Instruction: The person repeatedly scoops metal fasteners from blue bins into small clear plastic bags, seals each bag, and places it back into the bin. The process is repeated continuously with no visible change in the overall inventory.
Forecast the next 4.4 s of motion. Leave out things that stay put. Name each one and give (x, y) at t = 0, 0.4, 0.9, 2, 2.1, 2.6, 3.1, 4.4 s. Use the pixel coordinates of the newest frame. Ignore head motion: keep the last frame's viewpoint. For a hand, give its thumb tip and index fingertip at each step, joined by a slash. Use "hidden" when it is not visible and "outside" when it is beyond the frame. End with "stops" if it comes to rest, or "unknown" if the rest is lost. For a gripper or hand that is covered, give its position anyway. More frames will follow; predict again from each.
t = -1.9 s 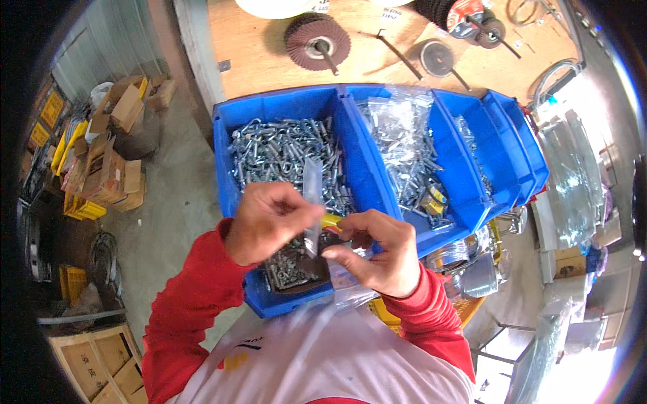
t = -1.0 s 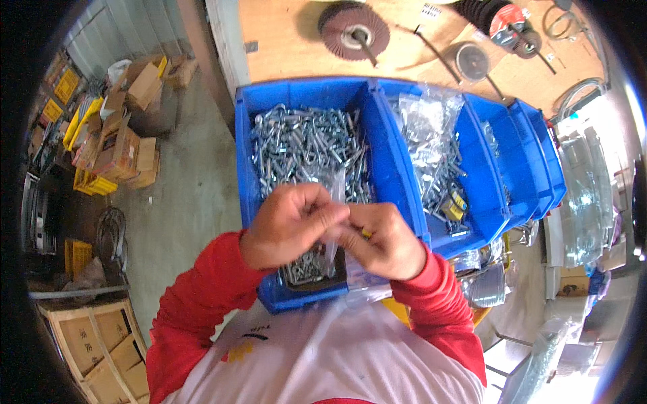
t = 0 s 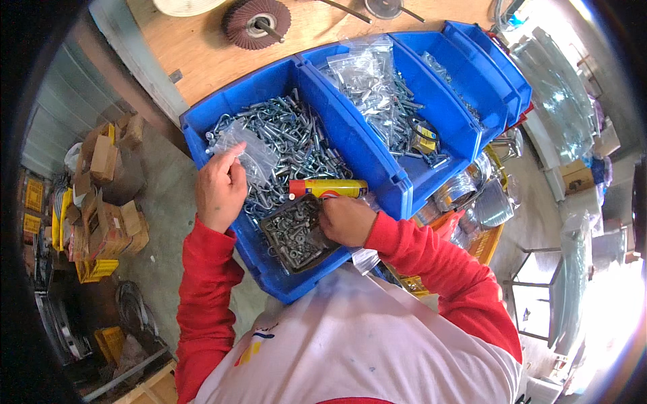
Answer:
small clear plastic bag: (248, 154) (242, 132) (235, 132) (183, 105) (183, 104) (194, 114) (296, 169) (285, 159)
square metal tin of nuts and bolts: (299, 233) (302, 228) (411, 319) (278, 226) (286, 225) hidden hidden hidden
left hand: (232, 161)/(239, 138) (219, 143)/(230, 129) (217, 135)/(228, 119) (174, 115)/(183, 94) (174, 117)/(183, 95) (179, 131)/(187, 107) (284, 185)/(294, 157) (272, 172)/(280, 163)
right hand: (322, 220)/(332, 221) (333, 210)/(341, 212) (450, 318)/(437, 317) (278, 238)/(282, 241) (273, 232)/(276, 232) (260, 227)/(263, 224) (353, 249)/(367, 243) (302, 261)/(292, 249)

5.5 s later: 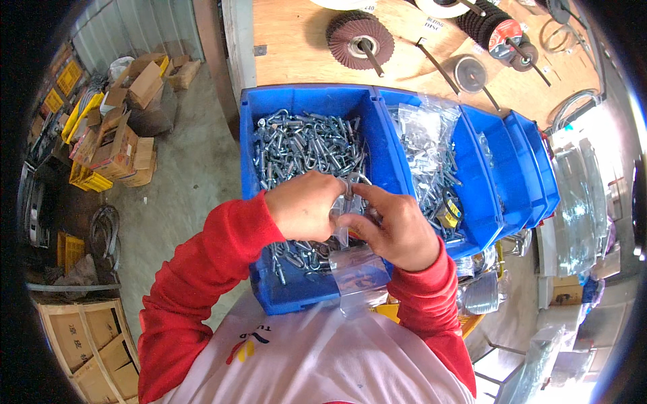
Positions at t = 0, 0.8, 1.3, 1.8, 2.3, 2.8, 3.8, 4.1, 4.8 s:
small clear plastic bag: (343, 214) (354, 214) (348, 214) (320, 223) (326, 249) (333, 250) (339, 244) (327, 249) (319, 244)
straight metal bolts: hidden hidden hidden hidden hidden (431, 216) (357, 230) hidden hidden
left hand: (334, 221)/(345, 200) (336, 241)/(351, 223) (337, 230)/(357, 214) (305, 196)/(327, 197) (310, 234)/(331, 226) (326, 246)/(340, 228) (341, 252)/(359, 225) (311, 249)/(329, 218) (309, 243)/(314, 215)
right hand: (349, 219)/(352, 194) (372, 207)/(379, 205) (353, 226)/(362, 232) (346, 233)/(347, 236) (421, 229)/(423, 222) (426, 219)/(433, 213) (356, 231)/(356, 213) (534, 225)/(523, 221) (469, 220)/(472, 222)

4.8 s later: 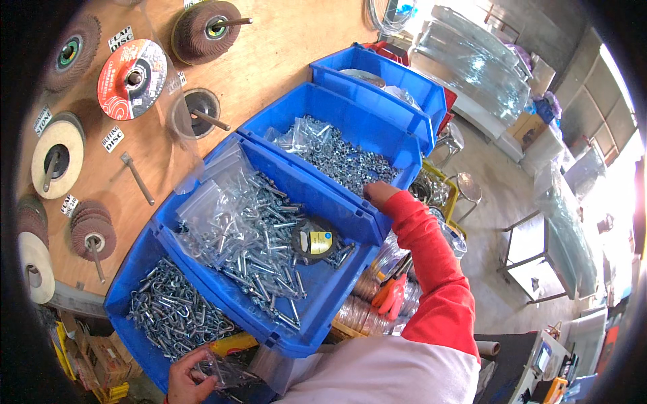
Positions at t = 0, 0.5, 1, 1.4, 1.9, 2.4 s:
left hand: (217, 380)/(208, 353) (214, 380)/(210, 353) (211, 376)/(209, 354) stops
right hand: (361, 204)/(369, 200) (382, 174)/(373, 175) (353, 203)/(359, 203) (349, 191)/(350, 190) (371, 167)/(365, 173) (346, 192)/(344, 193)

